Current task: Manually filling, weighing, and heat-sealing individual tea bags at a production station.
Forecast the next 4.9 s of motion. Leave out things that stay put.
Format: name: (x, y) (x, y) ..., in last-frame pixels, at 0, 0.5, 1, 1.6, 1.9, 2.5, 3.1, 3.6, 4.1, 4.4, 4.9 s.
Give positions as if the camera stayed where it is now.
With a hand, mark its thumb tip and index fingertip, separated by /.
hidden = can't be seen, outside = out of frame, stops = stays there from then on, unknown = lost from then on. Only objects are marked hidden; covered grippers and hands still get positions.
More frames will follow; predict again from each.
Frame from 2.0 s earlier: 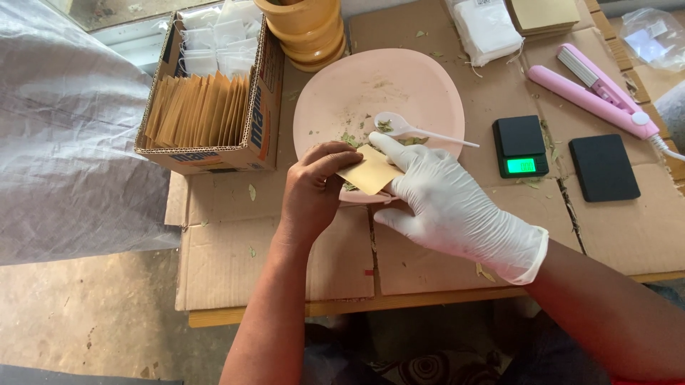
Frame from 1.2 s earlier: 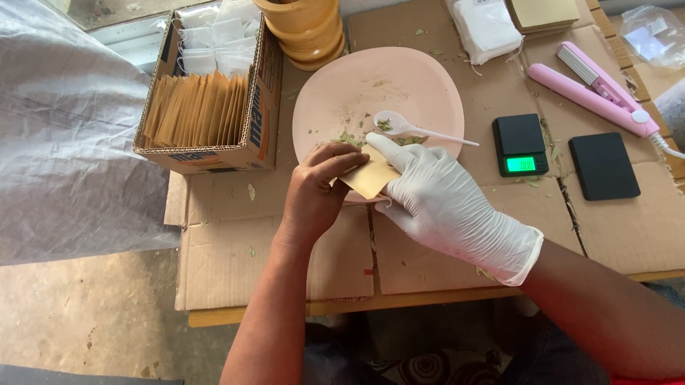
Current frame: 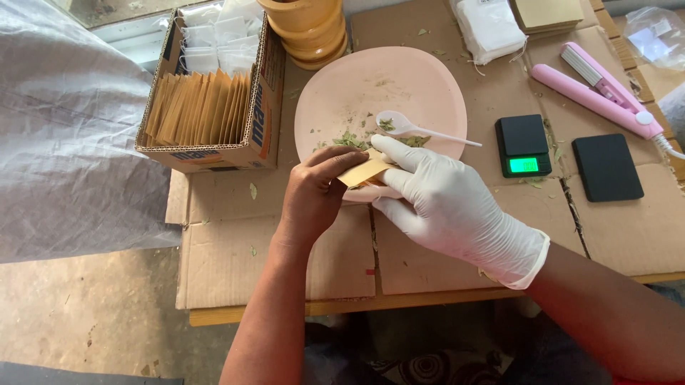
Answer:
left hand: (333, 179)/(367, 157) (330, 179)/(364, 156) (331, 180)/(367, 158) (335, 177)/(364, 159) (331, 179)/(362, 155) (397, 170)/(321, 130) (387, 167)/(331, 135) (379, 165)/(341, 137) (375, 168)/(345, 137) (383, 174)/(351, 138) (387, 170)/(353, 138)
right hand: (381, 192)/(372, 168) (376, 194)/(374, 162) (385, 180)/(383, 181) (387, 169)/(384, 166) (402, 162)/(384, 162) (399, 161)/(388, 151) (383, 184)/(378, 163) (386, 178)/(373, 171) (385, 176)/(373, 168) (375, 180)/(385, 170) (394, 170)/(388, 172)

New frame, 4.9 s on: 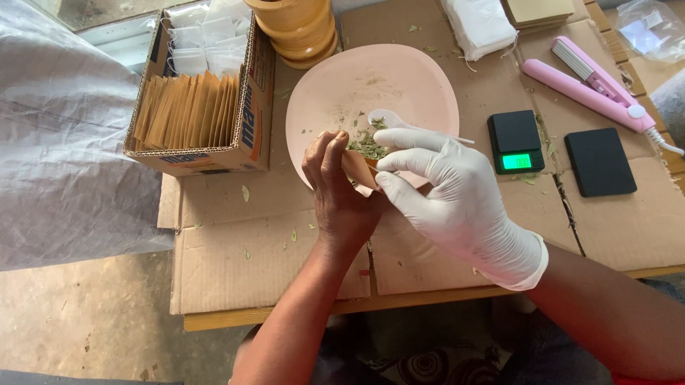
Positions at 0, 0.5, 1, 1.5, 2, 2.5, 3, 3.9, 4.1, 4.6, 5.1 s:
small kraft paper envelope: (362, 170) (361, 169) (362, 170) (357, 171) (357, 170) (356, 168) (355, 171) (354, 171) (352, 169) (351, 170) (350, 160)
left hand: (379, 170)/(343, 138) (386, 173)/(344, 137) (382, 171)/(338, 138) (365, 174)/(337, 139) (368, 173)/(334, 139) (369, 174)/(335, 139) (366, 174)/(334, 141) (367, 177)/(334, 140) (357, 180)/(328, 139) (373, 178)/(330, 140) (375, 173)/(322, 141)
right hand: (384, 170)/(378, 172) (387, 167)/(381, 172) (403, 175)/(375, 168) (393, 190)/(383, 184) (391, 186)/(374, 182) (377, 190)/(379, 177) (363, 205)/(363, 176) (362, 202)/(362, 175) (364, 195)/(361, 171) (364, 192)/(364, 175) (386, 153)/(376, 145)

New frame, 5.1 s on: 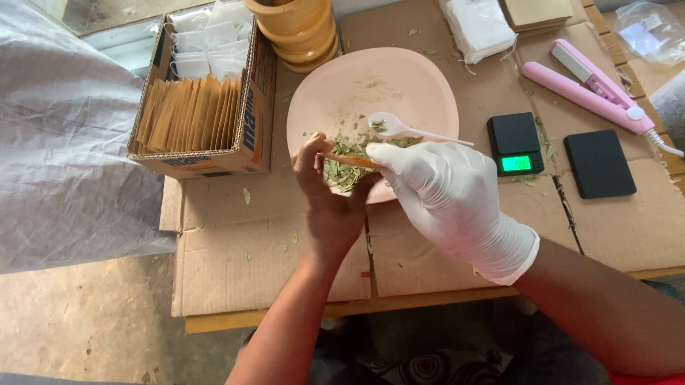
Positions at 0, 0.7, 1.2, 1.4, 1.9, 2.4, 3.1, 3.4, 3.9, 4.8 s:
small kraft paper envelope: (351, 161) (363, 165) (343, 155) (360, 152) (383, 148) (392, 150) (395, 166) (392, 173) stops
pink heat-sealing iron: (588, 91) (588, 91) (588, 91) (600, 79) (608, 84) (639, 56) (458, 144) (444, 149) (435, 150) (436, 149)
left hand: (375, 175)/(323, 142) (352, 169)/(352, 163) (331, 157)/(335, 158) (347, 154)/(348, 145) (373, 146)/(370, 131) (381, 145)/(379, 132) (377, 151)/(378, 142) (374, 159)/(374, 147) (371, 163)/(371, 149) (372, 165)/(371, 150)
right hand: (386, 155)/(376, 146) (391, 153)/(385, 132) (536, 65)/(545, 39) (531, 72)/(601, 87) (563, 106)/(591, 95) (575, 86)/(581, 73) (444, 170)/(437, 120) (437, 176)/(427, 125) (432, 174)/(426, 130) (431, 174)/(426, 130)

